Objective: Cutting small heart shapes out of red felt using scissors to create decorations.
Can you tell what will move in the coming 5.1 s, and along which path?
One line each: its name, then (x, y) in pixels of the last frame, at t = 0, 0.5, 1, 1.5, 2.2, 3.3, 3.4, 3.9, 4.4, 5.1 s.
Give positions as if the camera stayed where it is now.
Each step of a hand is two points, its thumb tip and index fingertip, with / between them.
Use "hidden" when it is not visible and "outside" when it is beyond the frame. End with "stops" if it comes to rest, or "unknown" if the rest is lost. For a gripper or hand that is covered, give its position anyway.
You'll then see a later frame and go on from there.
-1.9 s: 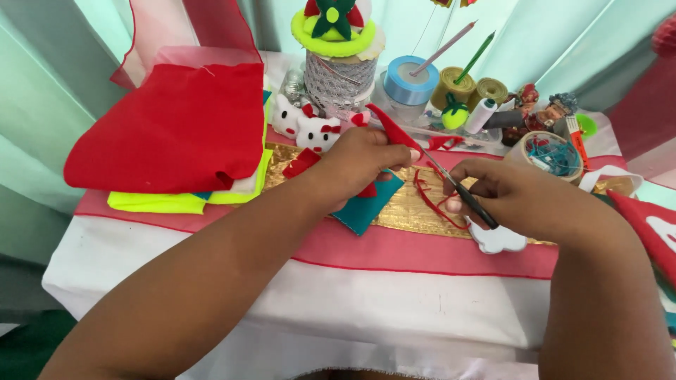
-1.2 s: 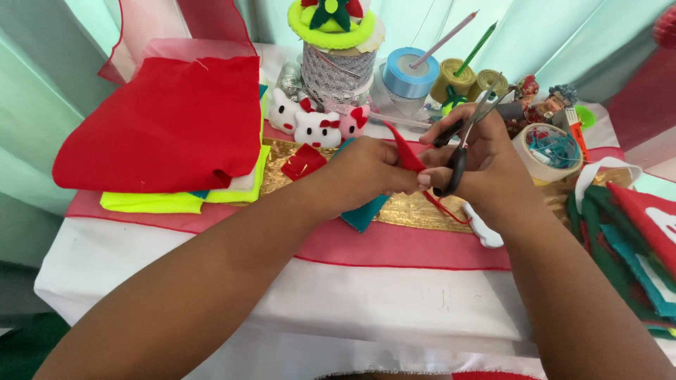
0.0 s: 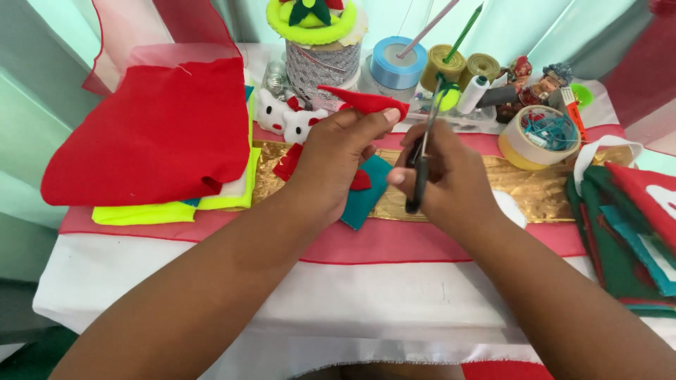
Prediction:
black-handled scissors: (424, 153) (403, 165) (404, 162) (402, 162) (404, 166) (412, 167) (414, 167) (415, 172) stops
left hand: (393, 114)/(382, 129) (399, 121)/(393, 134) (393, 112)/(391, 119) (385, 115)/(387, 119) (383, 128)/(387, 133) (378, 118)/(382, 125) (381, 122)/(384, 130) (384, 139)/(379, 149) (381, 146)/(374, 150) (381, 147)/(377, 148)
right hand: (387, 172)/(408, 149) (378, 171)/(385, 155) (379, 171)/(386, 161) (379, 177)/(388, 163) (381, 183)/(386, 166) (386, 183)/(391, 166) (389, 186)/(394, 167) (392, 190)/(394, 172) (394, 200)/(396, 179) (394, 198)/(392, 182)

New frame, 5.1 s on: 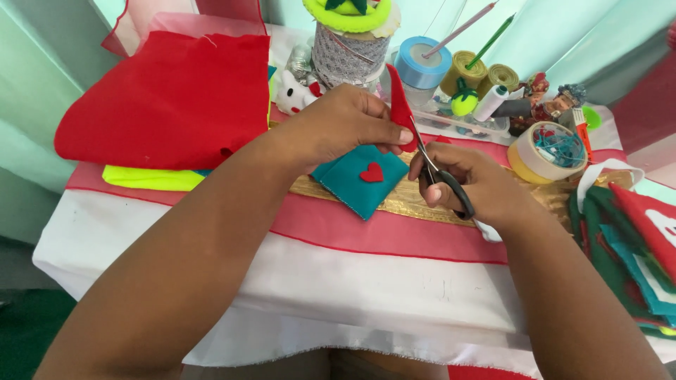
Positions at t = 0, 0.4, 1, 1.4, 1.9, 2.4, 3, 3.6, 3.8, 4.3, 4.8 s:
small red felt piece: (401, 110) (403, 113) (404, 115) (407, 110) (412, 104) (416, 102) (400, 91) (408, 100) (413, 105) (420, 118) (417, 117)
left hand: (410, 141)/(404, 142) (413, 141)/(406, 146) (408, 147)/(399, 148) (404, 132)/(400, 137) (404, 123)/(408, 135) (403, 121)/(407, 134) (393, 107)/(391, 125) (400, 119)/(404, 127) (401, 125)/(406, 135) (404, 137)/(409, 149) (406, 135)/(411, 148)
right hand: (414, 193)/(411, 179) (411, 194)/(414, 173) (415, 197)/(415, 176) (411, 192)/(413, 173) (411, 185)/(413, 173) (409, 183)/(412, 170) (429, 186)/(425, 180) (417, 189)/(419, 179) (416, 189)/(417, 180) (414, 191)/(417, 180) (418, 194)/(421, 179)

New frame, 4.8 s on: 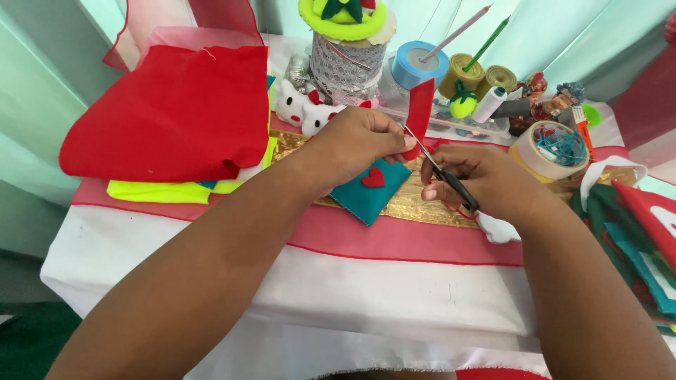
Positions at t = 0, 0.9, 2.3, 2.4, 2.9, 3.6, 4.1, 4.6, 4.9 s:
black-handled scissors: (443, 173) (443, 179) (484, 138) (499, 128) (500, 125) (485, 131) (491, 132) (542, 116) (540, 115)
small red felt piece: (417, 122) (416, 162) (435, 144) (441, 144) (423, 140) (432, 149) (436, 148) (477, 124) (471, 128)
left hand: (406, 141)/(412, 153) (411, 162)/(416, 169) (425, 139)/(432, 149) (424, 138)/(431, 122) (421, 143)/(421, 130) (419, 128)/(425, 129) (438, 155)/(418, 169) (437, 212)/(434, 220) (442, 170)/(452, 162)
right hand: (420, 198)/(423, 183) (422, 202)/(422, 189) (444, 145)/(466, 119) (451, 141)/(476, 113) (455, 136)/(479, 113) (442, 147)/(462, 118) (448, 145)/(471, 122) (494, 120)/(524, 102) (491, 122)/(517, 106)

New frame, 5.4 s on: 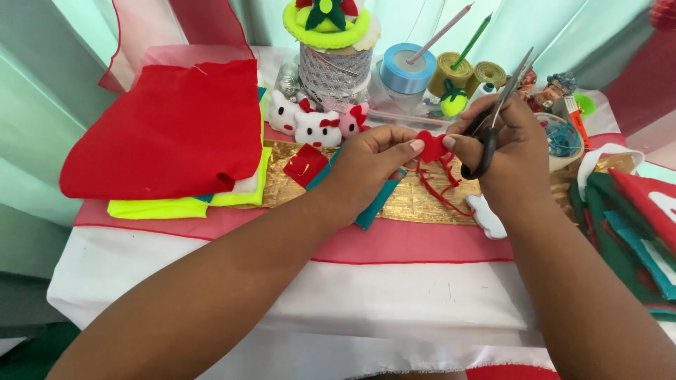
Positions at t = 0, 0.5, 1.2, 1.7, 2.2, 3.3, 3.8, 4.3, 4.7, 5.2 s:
black-handled scissors: (490, 125) (479, 127) (447, 146) (420, 168) (414, 166) stops
small red felt piece: (431, 147) (421, 134) (410, 143) (390, 111) (398, 118) (396, 121) (393, 119) (390, 108) (396, 114) (396, 115)
left hand: (420, 144)/(424, 147) (410, 136)/(412, 136) (410, 133)/(414, 133) (385, 109)/(393, 101) (402, 125)/(403, 109) (404, 126)/(403, 109) (402, 126)/(399, 106) (394, 117)/(388, 88) (399, 124)/(392, 94) (399, 124)/(390, 96)
right hand: (443, 137)/(465, 119) (433, 139)/(457, 111) (411, 157)/(428, 132) (396, 180)/(404, 167) (393, 175)/(394, 170) (395, 176)/(398, 171) (392, 177)/(398, 169) (395, 174)/(401, 167) (394, 178)/(399, 170) (393, 179)/(397, 171)

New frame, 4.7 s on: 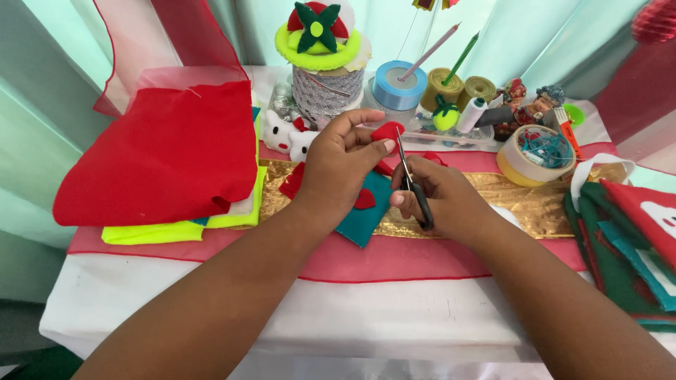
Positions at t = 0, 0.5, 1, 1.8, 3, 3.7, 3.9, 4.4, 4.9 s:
black-handled scissors: (411, 184) (409, 183) (410, 182) (414, 185) (449, 157) (451, 152) (460, 156) (439, 180) (428, 180)
small red felt piece: (388, 134) (388, 134) (386, 132) (388, 138) (391, 142) (406, 162) (396, 153) stops
left hand: (391, 144)/(383, 114) (391, 144)/(382, 116) (389, 145)/(378, 112) (390, 152)/(376, 112) (394, 156)/(384, 119) (404, 172)/(399, 137) (396, 163)/(395, 133) (395, 147)/(400, 142) (397, 146)/(401, 149)
right hand: (389, 196)/(393, 187) (387, 197)/(391, 189) (387, 198)/(392, 191) (391, 200)/(399, 194) (409, 168)/(425, 141) (425, 170)/(433, 145) (440, 170)/(446, 149) (413, 190)/(419, 176) (405, 197)/(413, 182)

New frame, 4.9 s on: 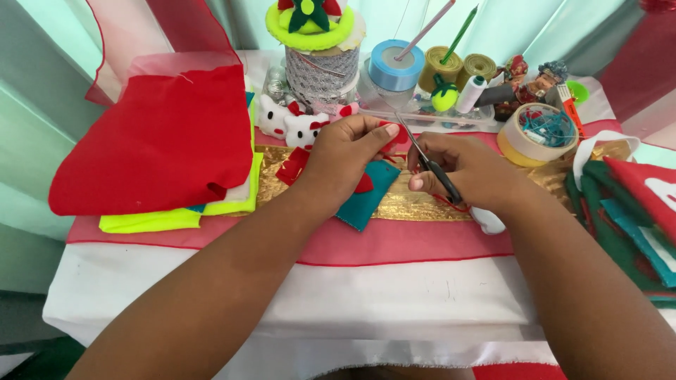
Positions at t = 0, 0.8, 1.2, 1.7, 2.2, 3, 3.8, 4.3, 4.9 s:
black-handled scissors: (427, 161) (427, 163) (425, 163) (425, 160) (426, 162) (417, 161) (418, 164) (421, 163) (438, 143)
small red felt piece: (394, 134) (393, 136) (392, 135) (391, 128) (391, 130) (388, 130) (382, 126) stops
left hand: (393, 127)/(398, 130) (395, 128)/(399, 132) (393, 127)/(397, 130) (393, 132)/(396, 133) (393, 131)/(396, 135) (393, 132)/(396, 139) (386, 131)/(390, 129) (380, 130)/(390, 135) (386, 128)/(382, 119)
right hand: (403, 180)/(411, 164) (403, 182)/(409, 177) (400, 186)/(405, 177) (401, 181)/(407, 172) (400, 181)/(407, 173) (396, 182)/(403, 176) (394, 183)/(402, 177) (399, 181)/(405, 174) (416, 163)/(428, 145)

